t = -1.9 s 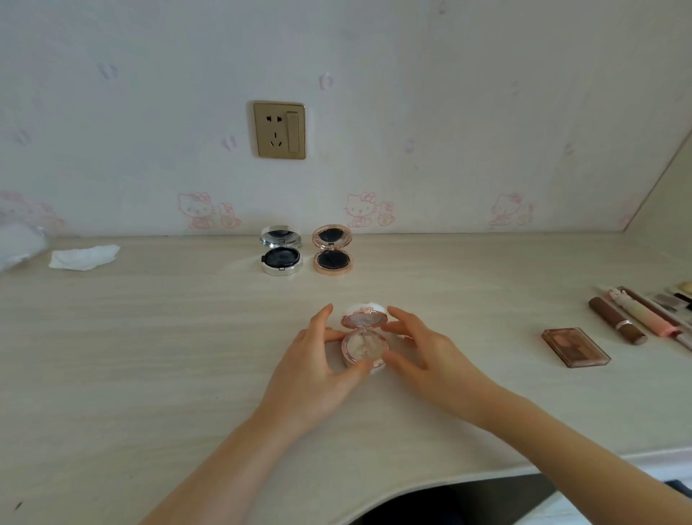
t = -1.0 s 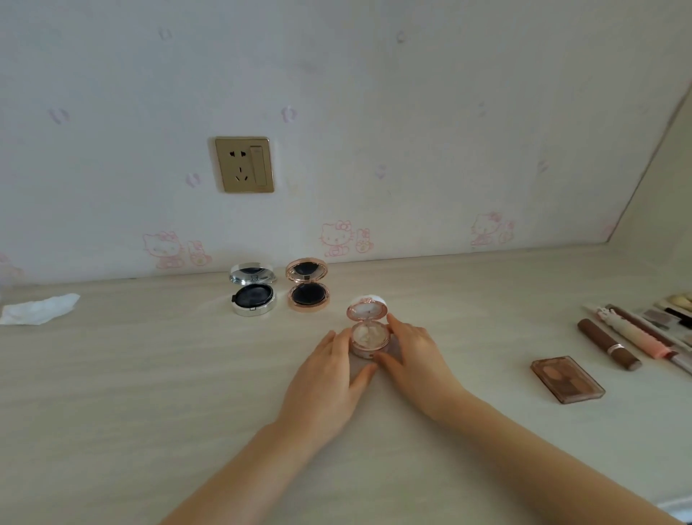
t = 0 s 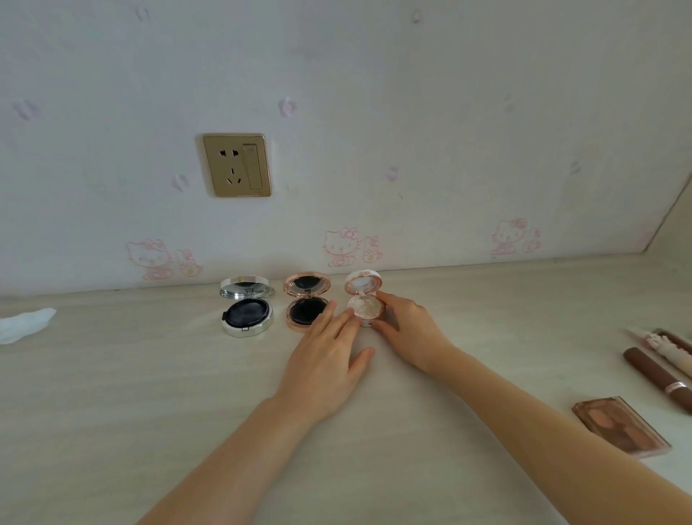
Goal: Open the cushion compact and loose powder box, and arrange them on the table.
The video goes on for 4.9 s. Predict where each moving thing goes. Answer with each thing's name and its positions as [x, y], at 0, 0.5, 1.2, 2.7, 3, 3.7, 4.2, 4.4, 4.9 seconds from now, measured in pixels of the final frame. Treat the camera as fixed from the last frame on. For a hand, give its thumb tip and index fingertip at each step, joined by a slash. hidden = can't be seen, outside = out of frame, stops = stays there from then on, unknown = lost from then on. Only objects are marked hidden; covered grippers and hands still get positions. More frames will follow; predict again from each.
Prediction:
brown four-color eyeshadow palette: [621, 427] [621, 427] [621, 427] [506, 426] [417, 438] [320, 454] [322, 463] [327, 463] [337, 443]
left hand: [371, 343]/[361, 303] [367, 342]/[360, 308] [517, 403]/[518, 399] [503, 412]/[480, 386] [409, 423]/[397, 404] [299, 418]/[333, 426] [302, 432]/[336, 435] [307, 435]/[337, 432] [326, 470]/[333, 436]
right hand: [370, 317]/[364, 300] [379, 325]/[386, 300] [587, 387]/[579, 345] [536, 454]/[516, 380] [433, 483]/[428, 384] [307, 498]/[307, 407] [329, 461]/[310, 411] [348, 419]/[328, 410] [342, 394]/[334, 391]

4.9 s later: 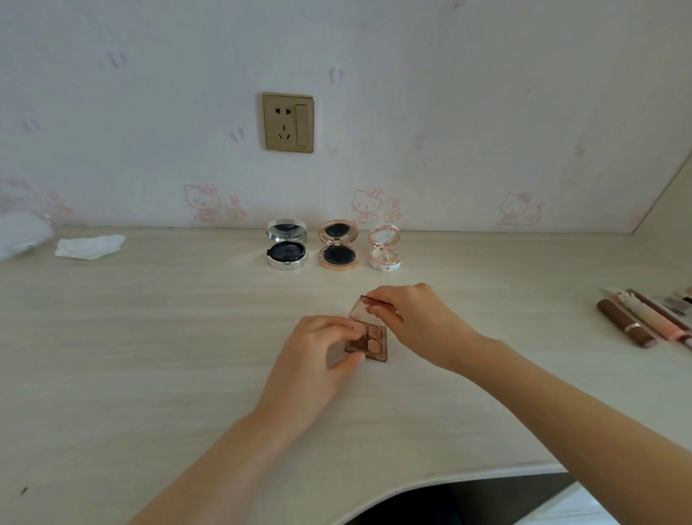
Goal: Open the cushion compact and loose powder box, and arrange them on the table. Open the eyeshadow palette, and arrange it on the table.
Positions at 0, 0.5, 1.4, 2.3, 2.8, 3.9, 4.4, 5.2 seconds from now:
brown four-color eyeshadow palette: [369, 336] [369, 339] [369, 336] [332, 315] [290, 292] [284, 280] stops
left hand: [360, 353]/[367, 330] [354, 358]/[360, 342] [357, 360]/[359, 330] [323, 331]/[322, 300] [278, 307]/[279, 285] [265, 307]/[261, 286] [404, 336]/[409, 306] [659, 305]/[656, 295]
right hand: [373, 303]/[365, 305] [365, 304]/[354, 306] [387, 353]/[390, 310] [347, 330]/[345, 295] [302, 303]/[300, 279] [319, 308]/[323, 277] [451, 343]/[447, 303] outside

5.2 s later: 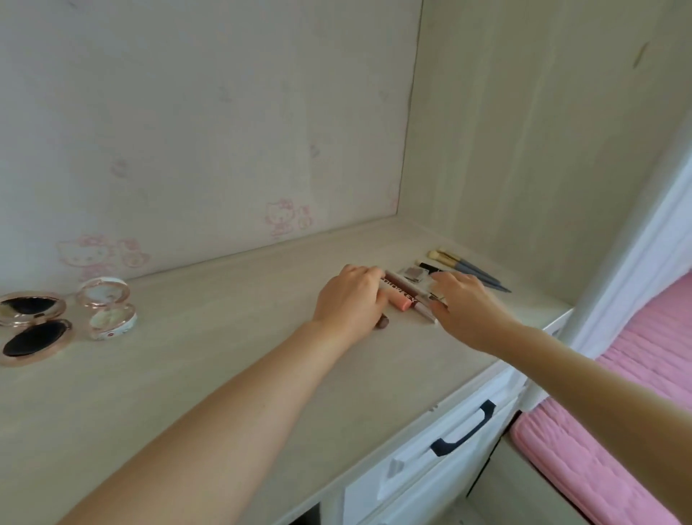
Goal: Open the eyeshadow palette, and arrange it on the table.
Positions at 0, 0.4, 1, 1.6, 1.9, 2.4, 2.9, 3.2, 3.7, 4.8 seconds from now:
pink single eyeshadow in clear case: [412, 273] [412, 273] [420, 269] [412, 248] [365, 249] [160, 332] outside outside outside outside
left hand: [379, 285]/[380, 275] [403, 265]/[396, 264] [409, 272]/[403, 263] [408, 246]/[408, 237] [355, 246]/[357, 242] [129, 335]/[161, 314] outside/[4, 408] outside outside/[5, 429] outside/[10, 437]
right hand: [433, 298]/[434, 280] [435, 268]/[433, 268] [426, 262]/[433, 269] [426, 245]/[425, 244] [384, 250]/[380, 250] [195, 329]/[186, 340] outside outside outside outside/[16, 429]

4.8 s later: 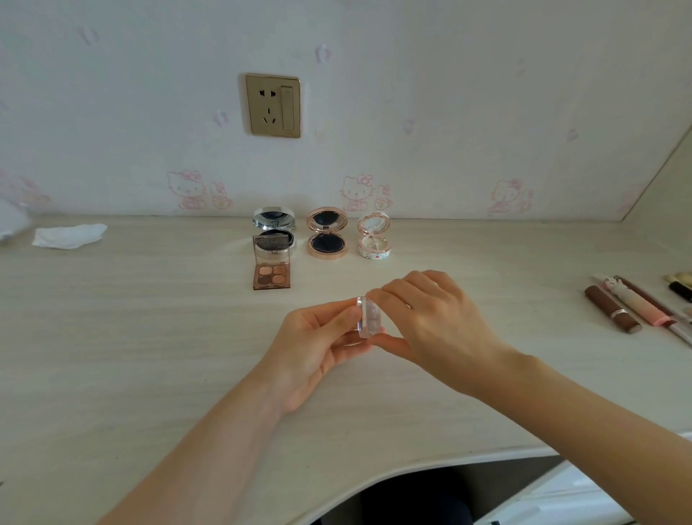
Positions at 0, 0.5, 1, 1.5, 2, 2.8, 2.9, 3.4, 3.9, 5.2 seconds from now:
pink single eyeshadow in clear case: [369, 317] [359, 308] [354, 303] [351, 305] [356, 317] [352, 318] [352, 318] [350, 311] [328, 283] [328, 277]
left hand: [360, 309]/[373, 304] [350, 304]/[348, 283] [335, 289]/[363, 304] [337, 298]/[358, 303] [339, 327]/[346, 311] [337, 332]/[345, 318] [337, 333]/[346, 318] [337, 319]/[343, 308] [314, 296]/[313, 294] [482, 327]/[492, 307]
right hand: [372, 326]/[379, 301] [368, 286]/[371, 286] [374, 289]/[366, 291] [375, 277]/[358, 278] [368, 288]/[356, 291] [379, 311]/[378, 288] [375, 325]/[375, 299] [361, 316]/[361, 301] [340, 285]/[341, 278] [545, 310]/[547, 278]

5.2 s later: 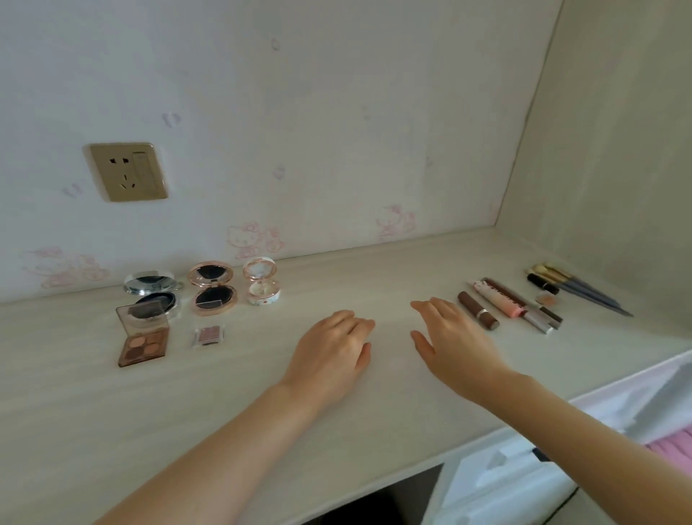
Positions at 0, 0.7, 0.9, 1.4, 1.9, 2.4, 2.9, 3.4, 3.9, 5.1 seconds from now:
orange single eyeshadow in clear case: [546, 299] [546, 299] [546, 299] [551, 302] [564, 295] [509, 283] [378, 307] [277, 328] [247, 347] [259, 353]
left hand: [362, 355]/[368, 334] [546, 304]/[543, 298] [549, 290]/[539, 282] [546, 291]/[532, 293] [561, 292]/[558, 287] [508, 275]/[499, 272] [373, 292]/[368, 294] [258, 323]/[285, 330] [228, 344]/[257, 347] [238, 349]/[264, 352]
right hand: [412, 328]/[412, 297] [571, 313]/[569, 298] [561, 300]/[568, 311] [547, 293]/[563, 310] [575, 296]/[577, 295] [527, 281]/[532, 275] [382, 327]/[386, 276] [266, 343]/[273, 299] [243, 362]/[238, 334] [265, 314]/[260, 328]

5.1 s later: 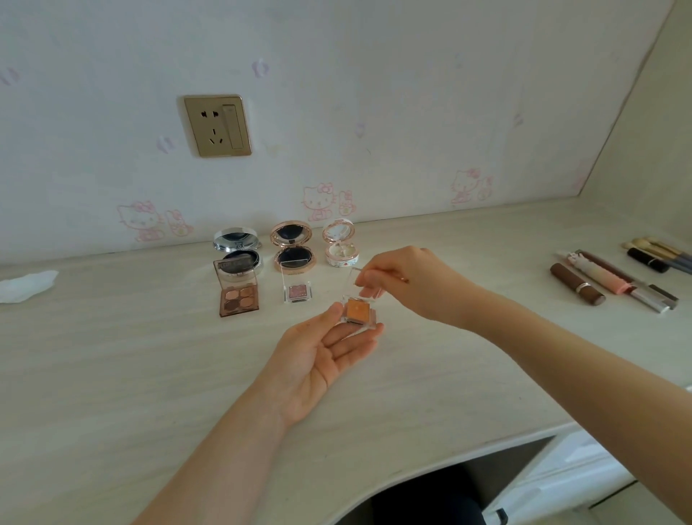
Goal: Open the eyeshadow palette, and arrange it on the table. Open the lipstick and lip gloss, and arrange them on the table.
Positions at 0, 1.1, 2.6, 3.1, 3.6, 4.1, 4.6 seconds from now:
orange single eyeshadow in clear case: [358, 311] [377, 335] [356, 293] [349, 285] stops
left hand: [343, 305]/[368, 309] [365, 348]/[366, 330] [345, 325]/[344, 320] [337, 295]/[337, 297] [381, 297]/[374, 293] [495, 298]/[492, 292] [559, 274]/[544, 266]
right hand: [366, 272]/[359, 286] [371, 300]/[370, 315] [370, 295]/[366, 287] [366, 285]/[361, 276] [420, 285]/[415, 265] [555, 303]/[546, 280] [611, 295]/[606, 280]

